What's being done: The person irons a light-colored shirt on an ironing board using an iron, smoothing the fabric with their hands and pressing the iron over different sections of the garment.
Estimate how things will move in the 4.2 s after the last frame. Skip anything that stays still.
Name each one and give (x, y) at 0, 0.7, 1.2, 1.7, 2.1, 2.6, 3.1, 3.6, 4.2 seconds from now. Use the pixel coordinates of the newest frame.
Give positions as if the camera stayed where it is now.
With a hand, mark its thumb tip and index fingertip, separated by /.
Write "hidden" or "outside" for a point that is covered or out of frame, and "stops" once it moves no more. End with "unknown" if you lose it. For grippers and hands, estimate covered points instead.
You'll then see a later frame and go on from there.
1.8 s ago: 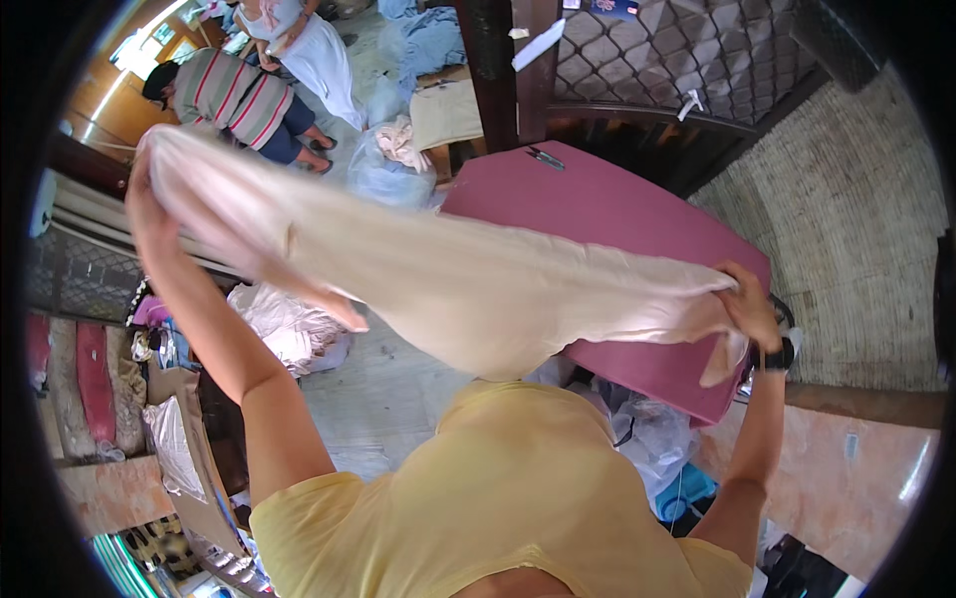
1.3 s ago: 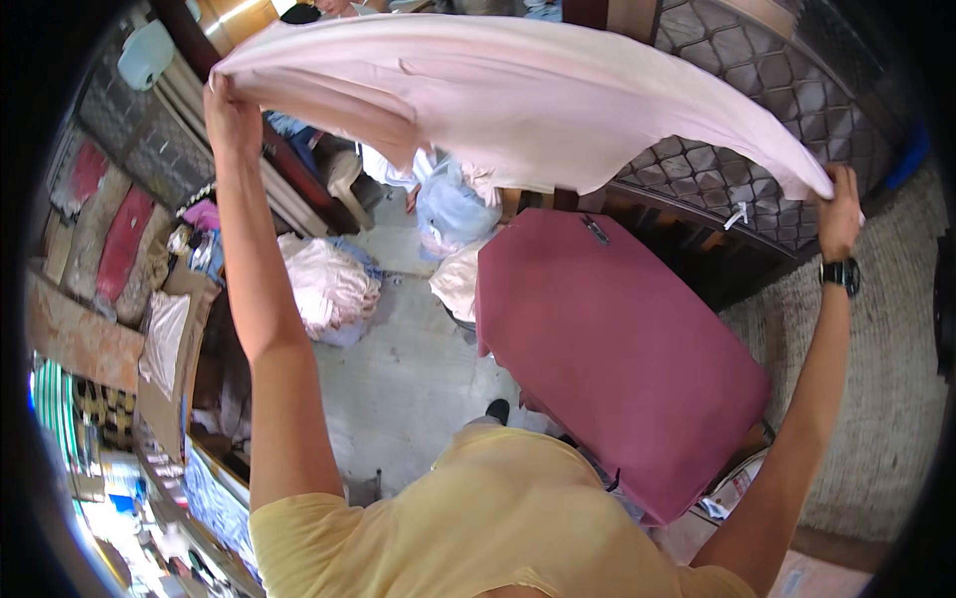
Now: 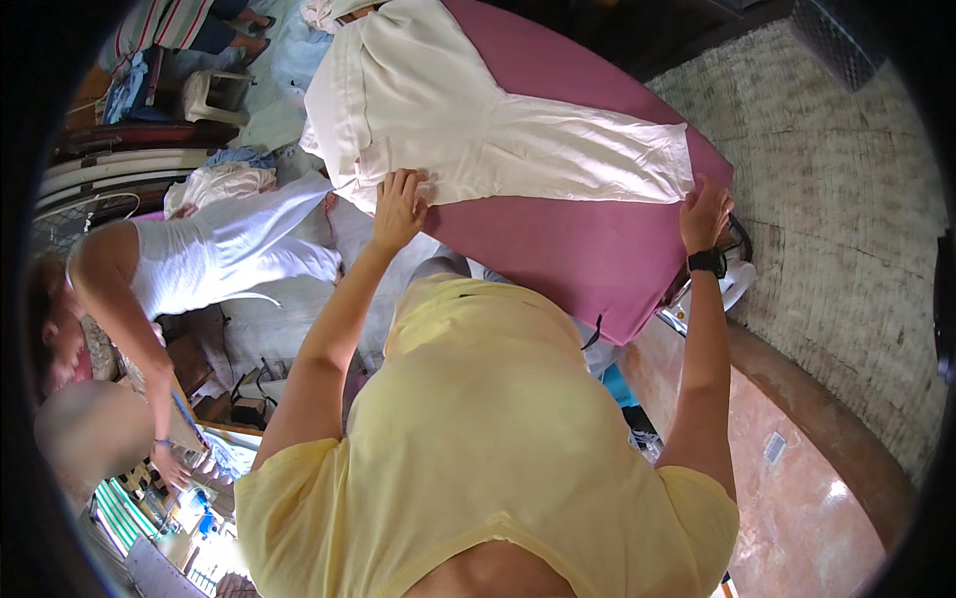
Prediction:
cream shirt: (456, 127) (452, 132) (447, 143) (471, 139) (470, 133) (464, 130) (467, 125) (506, 150) (461, 145)
white electric iron: (733, 283) (733, 283) (733, 283) (733, 283) (733, 283) (733, 283) (733, 283) (715, 292) (547, 156)
left hand: (421, 204)/(426, 178) (376, 202)/(372, 198) (397, 226)/(398, 231) (416, 241)/(404, 224) (479, 228)/(501, 213) (603, 139)/(609, 122) (623, 185)/(637, 172) (613, 86)/(615, 77) (521, 112)/(516, 102)
right hand: (692, 194)/(702, 179) (686, 190)/(707, 193) (690, 184)/(708, 189) (698, 188)/(722, 199) (695, 183)/(711, 184) (675, 154)/(694, 154) (625, 190)/(663, 182) (728, 279)/(726, 293) (557, 153)/(592, 158)

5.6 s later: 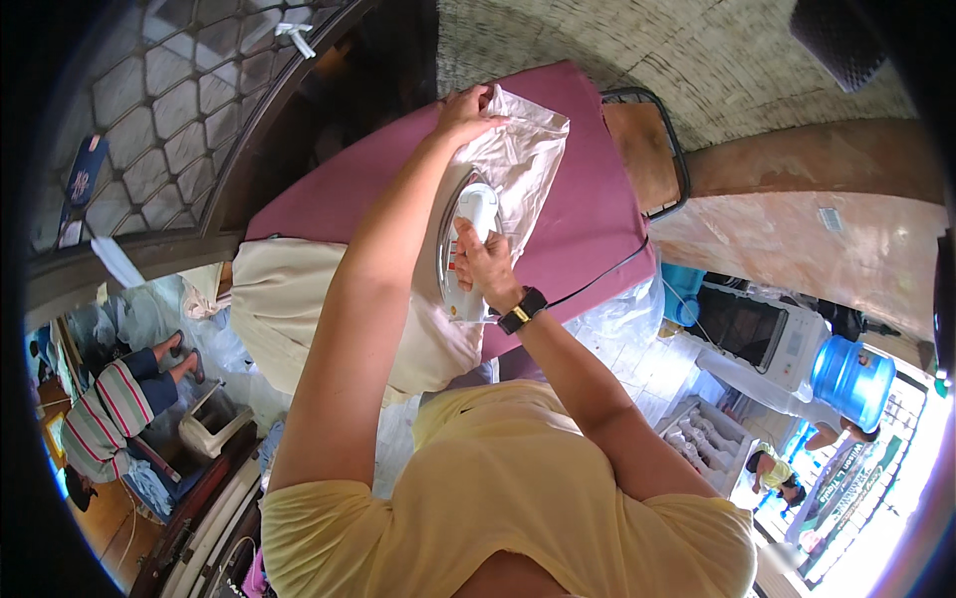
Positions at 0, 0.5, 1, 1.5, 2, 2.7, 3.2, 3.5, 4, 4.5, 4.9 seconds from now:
cream shirt: (426, 306) (423, 282) (427, 294) (432, 297) (434, 271) (418, 282) (397, 293) (372, 313) (380, 304) (380, 334) (394, 303)
white electric iron: (469, 239) (502, 158) (506, 202) (541, 175) (576, 143) (507, 139) (459, 178) (399, 295) (420, 355) (392, 338) (415, 314)
left hand: (503, 121)/(483, 92) (507, 60)/(510, 56) (534, 117)/(535, 106) (546, 129)/(547, 112) (485, 110)/(488, 87) (458, 62)/(452, 52) (373, 230)/(364, 224) (347, 226)/(341, 220) (484, 365)/(487, 350) (347, 244)/(344, 239) (360, 205)/(371, 207)
right hand: (461, 217)/(464, 250) (458, 149)/(458, 184) (453, 205)/(450, 234) (484, 179)/(475, 204) (526, 138)/(514, 163) (457, 127)/(448, 156) (431, 133)/(438, 166) (388, 250)/(409, 267) (453, 307)/(461, 295) (411, 262)/(428, 251) (423, 237)/(443, 229)

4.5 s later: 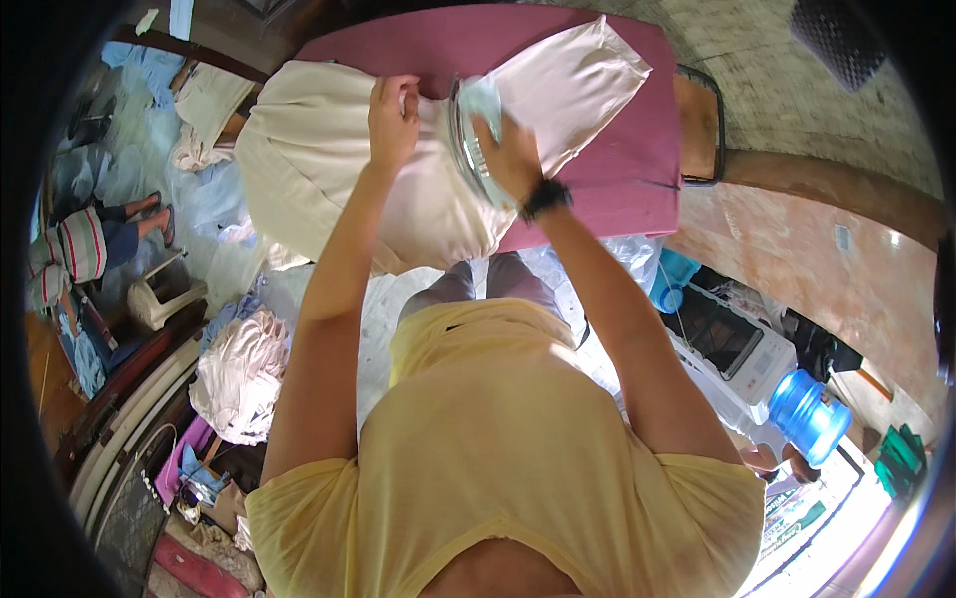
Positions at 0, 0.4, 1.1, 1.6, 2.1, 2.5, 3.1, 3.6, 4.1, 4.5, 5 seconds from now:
cream shirt: (418, 179) (430, 166) (447, 159) (447, 165) (419, 163) (409, 160) (389, 182) (450, 132) (445, 133) (447, 161) (388, 182)
white electric iron: (481, 142) (504, 131) (617, 109) (636, 121) (707, 147) stops
left hand: (415, 87)/(413, 81) (432, 65)/(438, 74) (449, 108)/(446, 90) (438, 116)/(439, 97) (379, 92)/(388, 83) (379, 71)/(381, 65) (239, 60)/(240, 55) (292, 79)/(295, 82) (309, 121)/(326, 120) (268, 155)/(287, 146) (121, 417)/(119, 396)
right hand: (474, 124)/(489, 124) (496, 105)/(511, 111) (620, 90)/(626, 92) (629, 106)/(630, 108) (724, 111)/(714, 142) (549, 208)/(556, 197) (697, 221)/(670, 172) (559, 145)/(567, 143) (527, 248)/(526, 243) (545, 245)/(533, 236) (809, 37)/outside

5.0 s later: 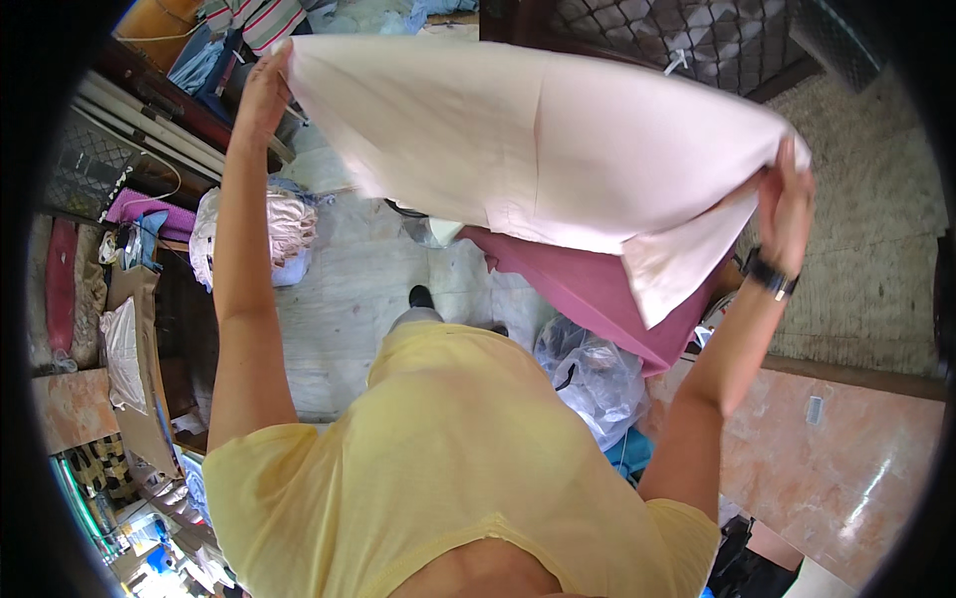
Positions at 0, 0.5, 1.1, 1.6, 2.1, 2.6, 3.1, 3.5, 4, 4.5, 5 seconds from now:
cream shirt: (538, 149) (343, 39) (291, 27) (308, 44) (347, 50) outside (444, 48) stops
cream shirt with hang tags: (404, 179) (404, 179) (404, 179) (404, 179) (404, 179) (404, 179) (404, 179) (419, 169) (405, 155) (420, 161) (431, 157)
left hand: (285, 45)/(297, 43) (174, 40)/(183, 29) (173, 38)/(170, 35) (196, 66)/(190, 69) (262, 45)/(265, 47) (328, 6)/(333, 6) (373, 118)/(377, 107) (391, 181)/(390, 172) (391, 167)/(392, 164) (401, 190)/(405, 175) (403, 184)/(404, 176)
right hand: (787, 145)/(774, 130) outside outside outside (444, 10)/(439, 9) outside (491, 70)/(501, 69) (403, 177)/(410, 181) (379, 207)/(408, 191) (419, 171)/(424, 167) (429, 112)/(426, 116)

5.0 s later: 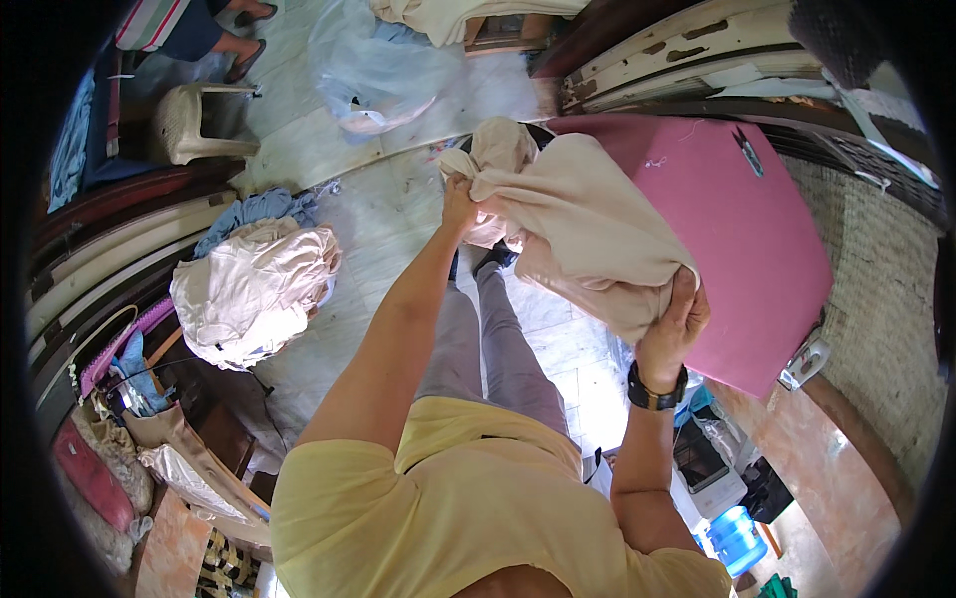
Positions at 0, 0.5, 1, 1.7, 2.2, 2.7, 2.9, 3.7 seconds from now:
cream shirt with hang tags: (583, 224) (647, 452) (698, 488) (747, 290) (727, 266) (804, 317) (815, 331) (815, 334)
left hand: (481, 197)/(476, 181) (506, 310)/(506, 245) (743, 540)/(738, 530) (767, 246)/(766, 206) (694, 301)/(707, 298) (761, 267)/(769, 264) (771, 229)/(777, 221) (714, 258)/(716, 249)
right hand: (682, 276)/(666, 268) (733, 533)/(728, 507) (695, 510)/(709, 490) (832, 321)/(849, 311) (692, 366)/(684, 357) (843, 394)/(850, 382) (878, 395)/(886, 381) (893, 401)/(898, 398)

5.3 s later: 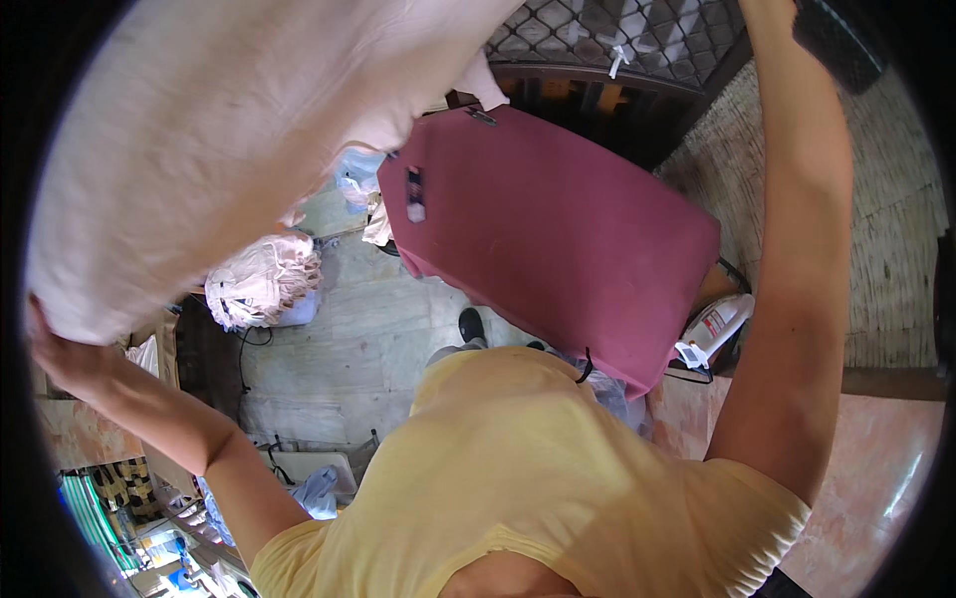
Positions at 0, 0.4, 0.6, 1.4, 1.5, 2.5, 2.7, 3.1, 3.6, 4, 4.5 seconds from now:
cream shirt with hang tags: (239, 135) (553, 206) (553, 226) (539, 220) (535, 213) (558, 224) (570, 226) (585, 232) (611, 226) (611, 232) (619, 227)
left hand: (56, 326)/(62, 270) (573, 366)/(574, 358) (577, 379)/(590, 367) (397, 224)/(388, 225) (396, 239)/(388, 239) (478, 109)/(462, 104) (476, 113)/(461, 105) (616, 227)/(621, 221) (656, 283)/(665, 278) (669, 281)/(675, 285) (655, 282)/(666, 275)
right hand: outside (717, 125)/(715, 122) (720, 199)/(726, 193) (649, 376)/(659, 380) (644, 395)/(654, 398) (693, 213)/(701, 215) (709, 207)/(716, 206) (642, 372)/(653, 380) (641, 378)/(652, 387) (651, 322)/(661, 327) (658, 305)/(669, 295)

